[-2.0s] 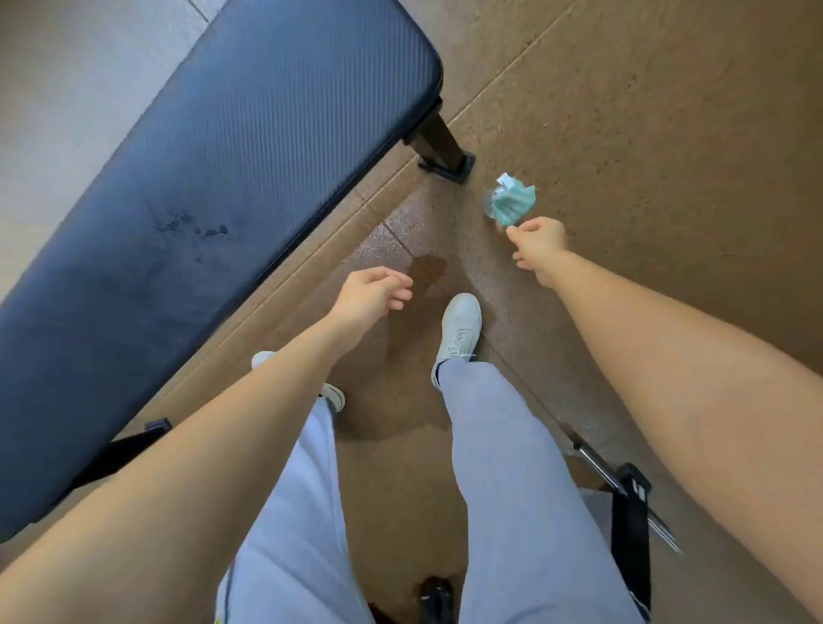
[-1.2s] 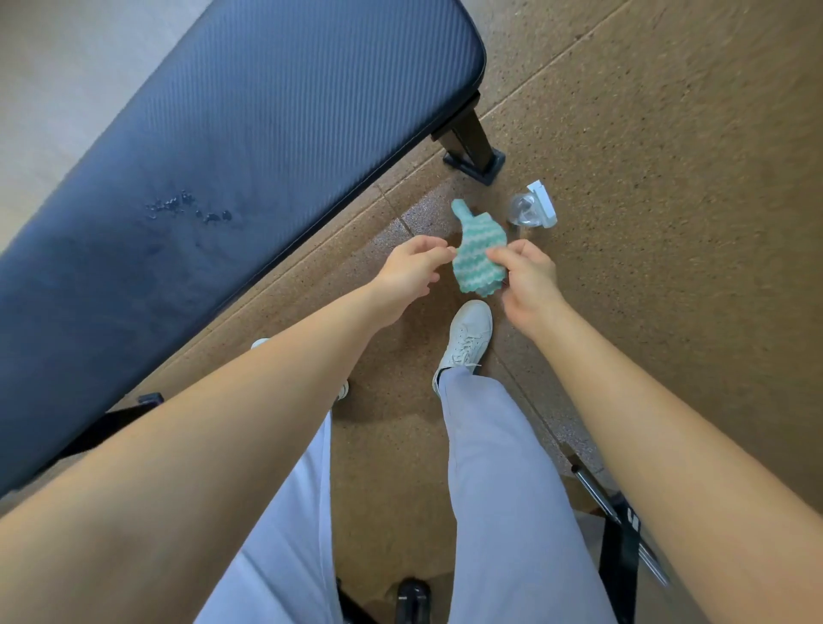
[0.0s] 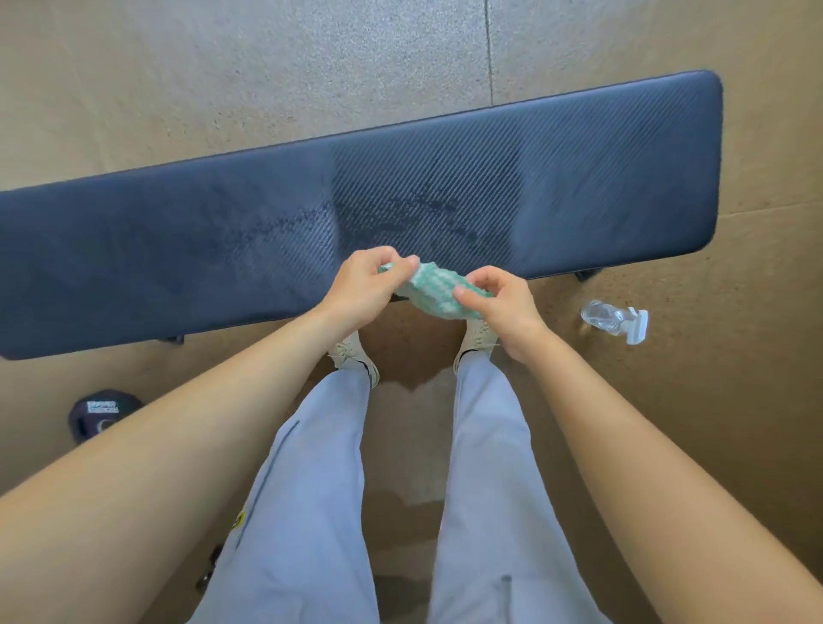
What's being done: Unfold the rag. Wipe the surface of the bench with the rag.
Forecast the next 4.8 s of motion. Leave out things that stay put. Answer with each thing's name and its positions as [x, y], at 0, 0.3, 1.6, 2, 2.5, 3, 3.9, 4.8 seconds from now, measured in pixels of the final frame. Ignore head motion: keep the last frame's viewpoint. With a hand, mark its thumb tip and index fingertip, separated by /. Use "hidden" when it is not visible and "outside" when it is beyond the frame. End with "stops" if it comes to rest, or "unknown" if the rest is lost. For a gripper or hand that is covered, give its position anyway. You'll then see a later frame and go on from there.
green and white zigzag rag: [437, 289] [470, 269] [491, 153] [496, 243] [555, 202] [595, 179] [695, 121] [547, 223]
left hand: [416, 258]/[398, 288] [457, 256]/[443, 271] [485, 150]/[478, 99] [487, 264]/[488, 216] [543, 211]/[553, 165] [587, 189]/[591, 138] [702, 115]/[713, 65] [532, 246]/[528, 204]
right hand: [453, 292]/[462, 294] [504, 258]/[511, 264] [488, 165]/[506, 120] [488, 272]/[514, 232] [550, 213]/[584, 174] [595, 193]/[629, 158] [715, 117]/[747, 93] [541, 254]/[561, 218]

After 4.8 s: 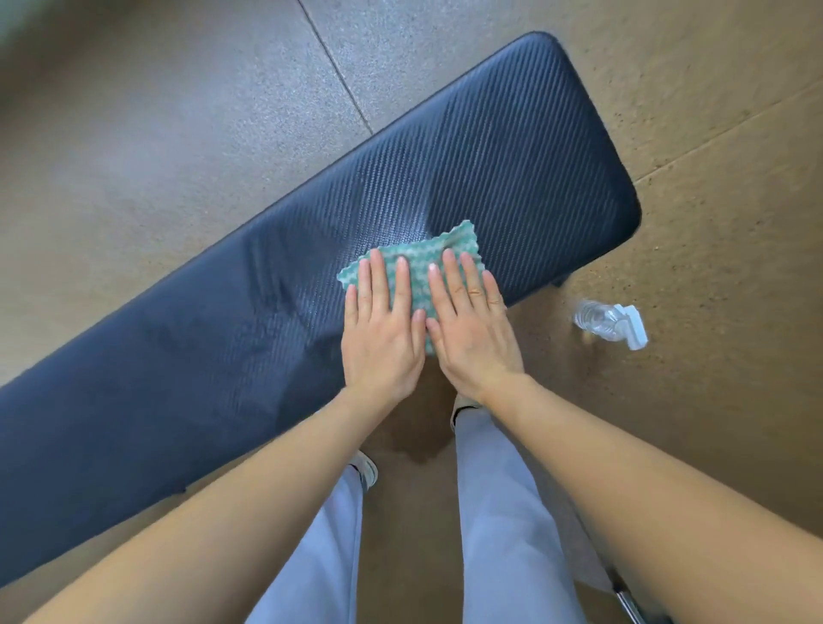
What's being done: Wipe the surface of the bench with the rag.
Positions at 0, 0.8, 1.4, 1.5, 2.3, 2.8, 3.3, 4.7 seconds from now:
green and white zigzag rag: [419, 280] [349, 323] [236, 316] [213, 283] [271, 416] [147, 329] [150, 332] [69, 389]
left hand: [416, 311]/[395, 265] [346, 353]/[319, 304] [239, 325]/[194, 299] [206, 285]/[166, 260] [294, 470]/[248, 433] [150, 333]/[102, 320] [149, 326]/[126, 291] [71, 394]/[31, 371]
right hand: [433, 315]/[440, 265] [358, 370]/[347, 310] [251, 331]/[237, 285] [220, 295]/[206, 249] [307, 441]/[280, 402] [157, 331]/[136, 298] [154, 327]/[137, 284] [90, 398]/[67, 359]

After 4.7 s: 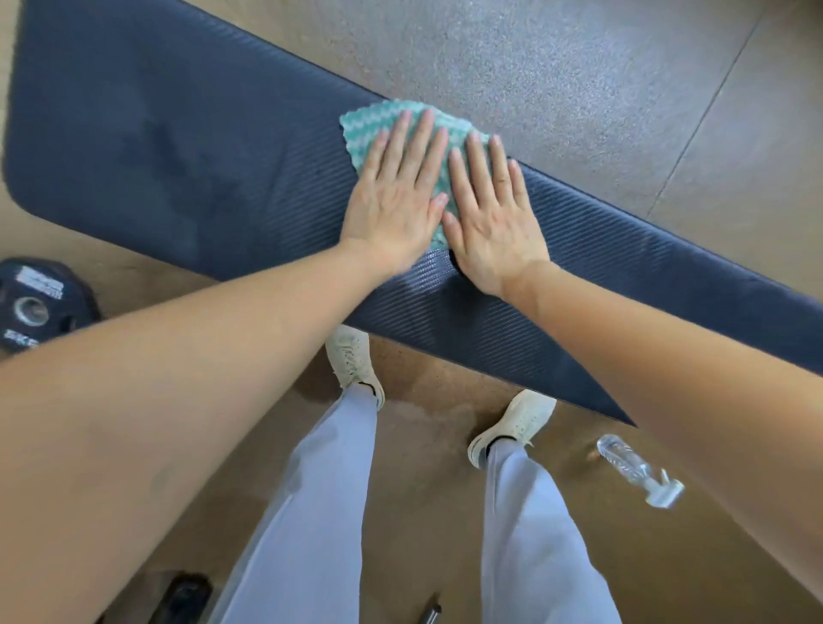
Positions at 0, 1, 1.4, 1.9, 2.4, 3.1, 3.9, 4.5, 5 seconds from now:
green and white zigzag rag: [437, 178] [340, 100] [317, 164] [277, 243] [200, 49] [201, 239] [80, 95] [65, 140] [100, 38]
left hand: [440, 187]/[430, 125] [335, 78]/[322, 27] [317, 180]/[296, 115] [276, 269]/[248, 215] [184, 27]/outside [201, 270]/[161, 221] [91, 146]/[36, 86] [47, 154]/[14, 117] [92, 36]/outside
right hand: [451, 209]/[465, 154] [348, 108]/[374, 47] [327, 204]/[335, 143] [297, 282]/[292, 227] [208, 57]/outside [221, 273]/[202, 215] [104, 142]/[82, 75] [71, 175]/[47, 116] [115, 52]/outside

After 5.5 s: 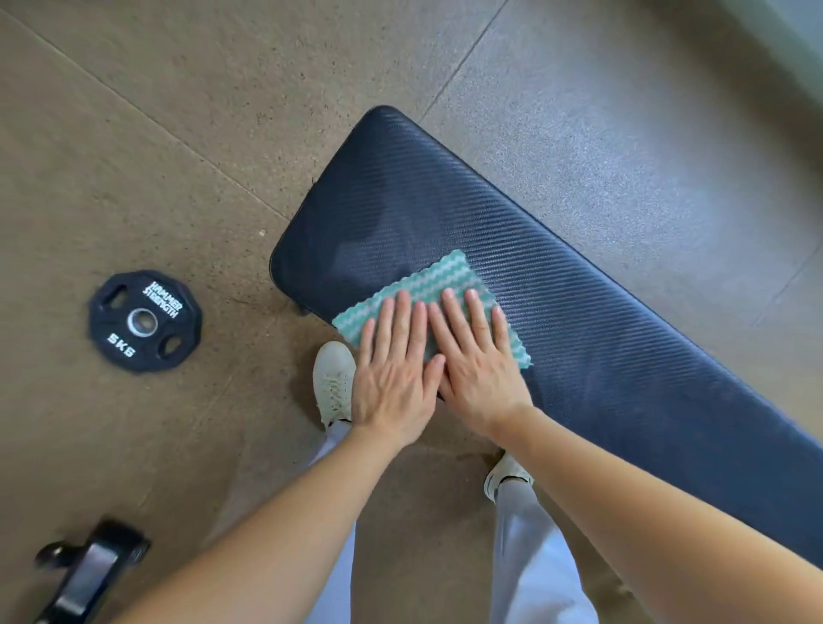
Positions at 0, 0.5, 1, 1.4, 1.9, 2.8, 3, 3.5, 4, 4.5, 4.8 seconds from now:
green and white zigzag rag: [430, 324] [334, 235] [339, 210] [375, 170] [427, 172] [649, 342] [699, 378] [776, 440] outside outside outside
left hand: [436, 353]/[412, 304] [297, 234]/[283, 210] [306, 212]/[305, 234] [366, 158]/[361, 125] [443, 146]/[439, 144] [668, 333]/[652, 316] [720, 372]/[703, 350] [791, 435]/[773, 407] outside outside outside
right hand: [437, 361]/[438, 307] [303, 245]/[305, 198] [295, 184]/[341, 173] [360, 144]/[369, 107] [450, 158]/[468, 176] [682, 335]/[673, 341] [735, 373]/[724, 380] [817, 442]/[799, 439] outside outside outside

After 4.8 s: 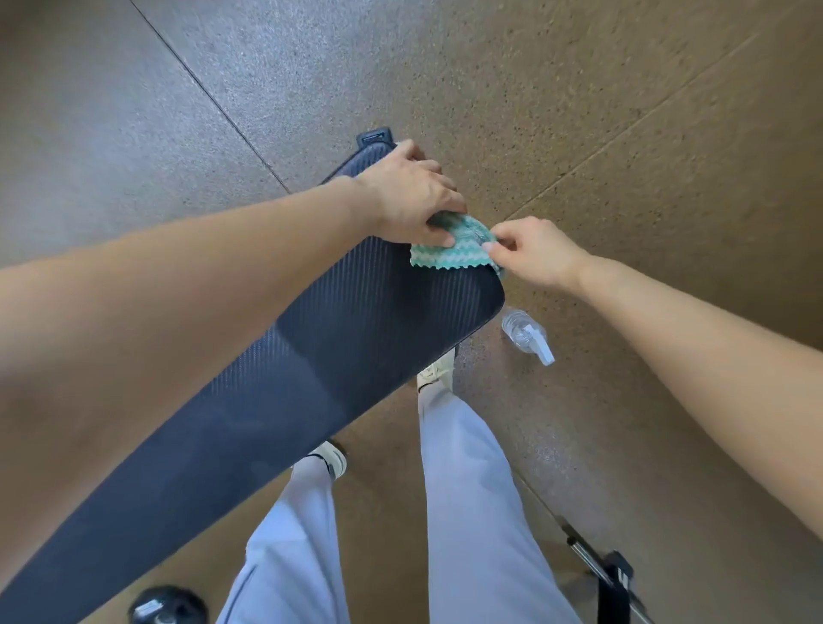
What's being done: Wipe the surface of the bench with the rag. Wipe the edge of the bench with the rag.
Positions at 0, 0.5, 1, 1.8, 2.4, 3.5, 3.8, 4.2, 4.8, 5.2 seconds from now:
green and white zigzag rag: [457, 242] [430, 221] [468, 270] [444, 343] [421, 340] [310, 418] [263, 455] [181, 524] [103, 589] outside
left hand: [453, 241]/[456, 213] [409, 269]/[391, 206] [396, 338]/[395, 272] [424, 351]/[410, 334] [375, 344]/[374, 379] [265, 451]/[295, 431] [224, 491]/[252, 468] [150, 555]/[173, 533] [77, 614]/[89, 603] outside
right hand: [487, 250]/[493, 260] [406, 202]/[421, 166] [450, 244]/[470, 244] [461, 317]/[417, 330] [438, 318]/[435, 321] [319, 409]/[333, 409] [270, 451]/[283, 444] [183, 522]/[200, 516] [111, 577]/[131, 573] outside

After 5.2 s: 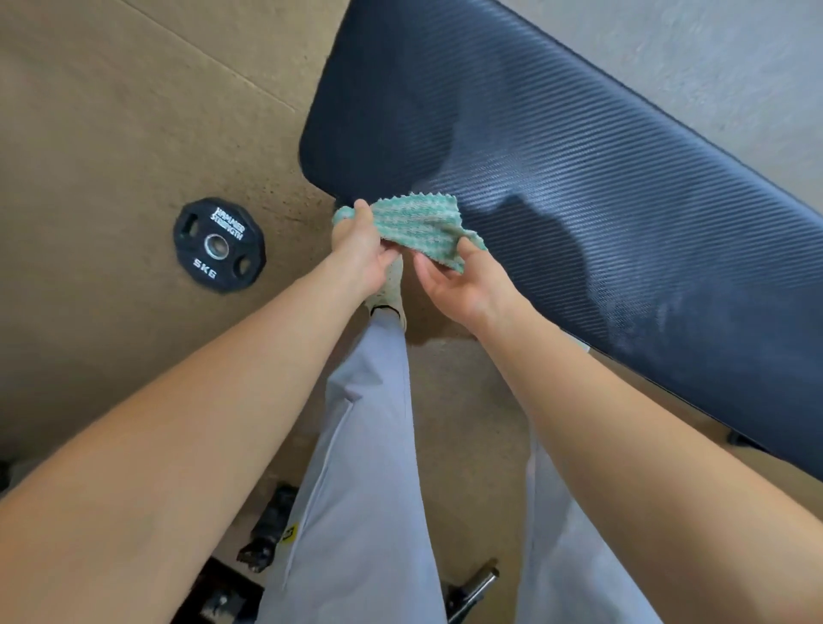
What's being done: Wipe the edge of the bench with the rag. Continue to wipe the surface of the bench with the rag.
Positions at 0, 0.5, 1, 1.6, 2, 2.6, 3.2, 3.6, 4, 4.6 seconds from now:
green and white zigzag rag: [414, 225] [333, 159] [312, 147] [375, 84] [406, 34] [408, 93] [408, 63] [413, 33] [405, 145] [537, 113]
left hand: [366, 204]/[383, 216] [290, 101]/[299, 145] [272, 98]/[277, 116] [364, 65]/[334, 40] [398, 110]/[385, 30] [374, 117]/[375, 124] [382, 61]/[393, 31] [400, 44]/outside [399, 171]/[388, 104] [527, 126]/[544, 57]
right hand: [453, 236]/[431, 243] [367, 188]/[340, 211] [345, 139]/[327, 128] [419, 76]/[414, 73] [484, 73]/[487, 41] [463, 148]/[439, 121] [437, 43]/[428, 10] [410, 47]/outside [408, 178]/[426, 119] [537, 130]/[578, 77]

